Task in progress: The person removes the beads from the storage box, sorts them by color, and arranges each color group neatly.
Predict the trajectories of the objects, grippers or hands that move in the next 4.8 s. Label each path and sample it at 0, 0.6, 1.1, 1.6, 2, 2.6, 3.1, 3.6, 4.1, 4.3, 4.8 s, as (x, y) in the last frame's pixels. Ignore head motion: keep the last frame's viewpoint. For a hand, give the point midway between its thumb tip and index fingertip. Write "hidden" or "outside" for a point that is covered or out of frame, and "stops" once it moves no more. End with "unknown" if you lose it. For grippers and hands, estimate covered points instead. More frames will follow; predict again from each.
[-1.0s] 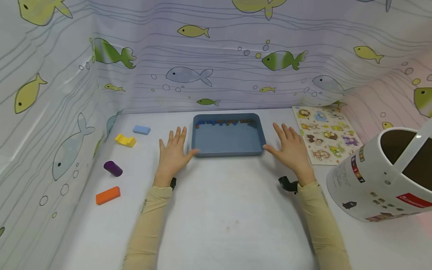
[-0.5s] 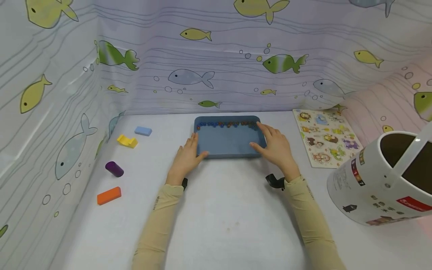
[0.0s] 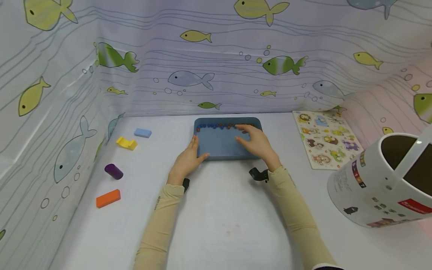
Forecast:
amber glass bead: (198, 130) (198, 130) (198, 132) (197, 134) (197, 135) (196, 159) (188, 178) stops
right hand: (232, 132) (202, 123) (196, 127) (193, 133) (193, 134) (193, 159) (183, 180) (183, 181) (195, 151) (198, 133) (198, 127)

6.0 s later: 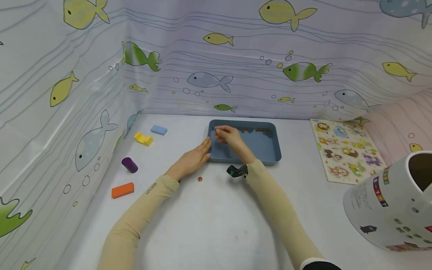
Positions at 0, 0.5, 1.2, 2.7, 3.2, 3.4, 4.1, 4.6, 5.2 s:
blue glass bead: (216, 133) (206, 171) (199, 198) stops
blue glass bead: hidden hidden hidden hidden hidden hidden (212, 137) (216, 133) (209, 182)
right hand: (211, 130) (202, 171) (192, 202) (214, 128) (213, 127) (212, 128) (208, 131) (211, 130) (205, 182)

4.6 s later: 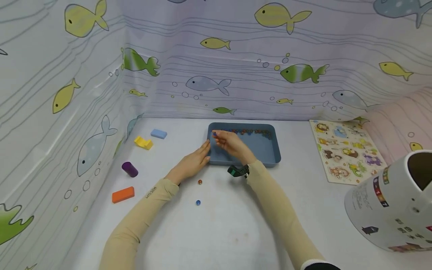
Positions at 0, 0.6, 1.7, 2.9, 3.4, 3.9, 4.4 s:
blue glass bead: (215, 136) (209, 185) (208, 202) stops
blue glass bead: hidden (213, 131) (213, 131) (213, 131) (213, 131) (212, 140) hidden
right hand: (210, 132) (204, 184) (201, 204) (218, 129) (213, 129) (207, 134) (207, 136)

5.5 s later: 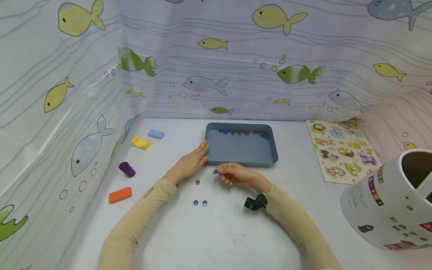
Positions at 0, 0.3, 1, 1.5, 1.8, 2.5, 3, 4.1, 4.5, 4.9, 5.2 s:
blue glass bead: (216, 171) (213, 201) (215, 204) stops
blue glass bead: hidden hidden hidden hidden hidden hidden hidden (221, 134) (224, 133) (230, 135) (230, 146)
right hand: (212, 173) (210, 200) (210, 206) (213, 210) (212, 209) (218, 163) (223, 127) (217, 136) (219, 131) (226, 134) (227, 146)

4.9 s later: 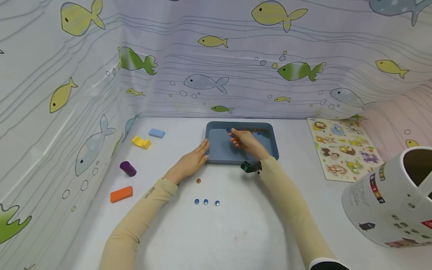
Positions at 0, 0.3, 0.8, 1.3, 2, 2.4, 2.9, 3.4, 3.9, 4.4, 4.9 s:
blue glass bead: (217, 203) (217, 203) (217, 203) (217, 203) (217, 202) (212, 193) (212, 193) (211, 191) (215, 200) stops
blue glass bead: (230, 133) (231, 145) (225, 196) (227, 202) (219, 206) (221, 204) (225, 201) stops
right hand: (226, 133) (227, 144) (221, 198) (221, 206) (215, 208) (218, 206) (212, 194) (206, 193) (211, 203) (219, 174) (230, 127)

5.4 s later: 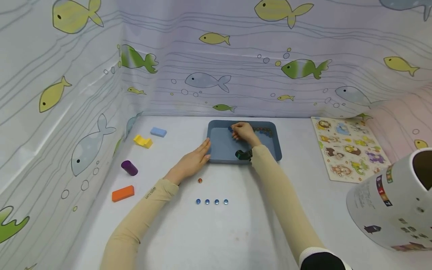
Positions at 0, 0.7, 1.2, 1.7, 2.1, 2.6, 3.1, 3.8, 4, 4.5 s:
blue glass bead: hidden (231, 134) (236, 143) (236, 195) (235, 203) stops
right hand: (228, 128) (227, 132) (232, 144) (232, 196) (230, 206) (230, 204) (249, 151) (226, 121) (220, 123) (218, 128)

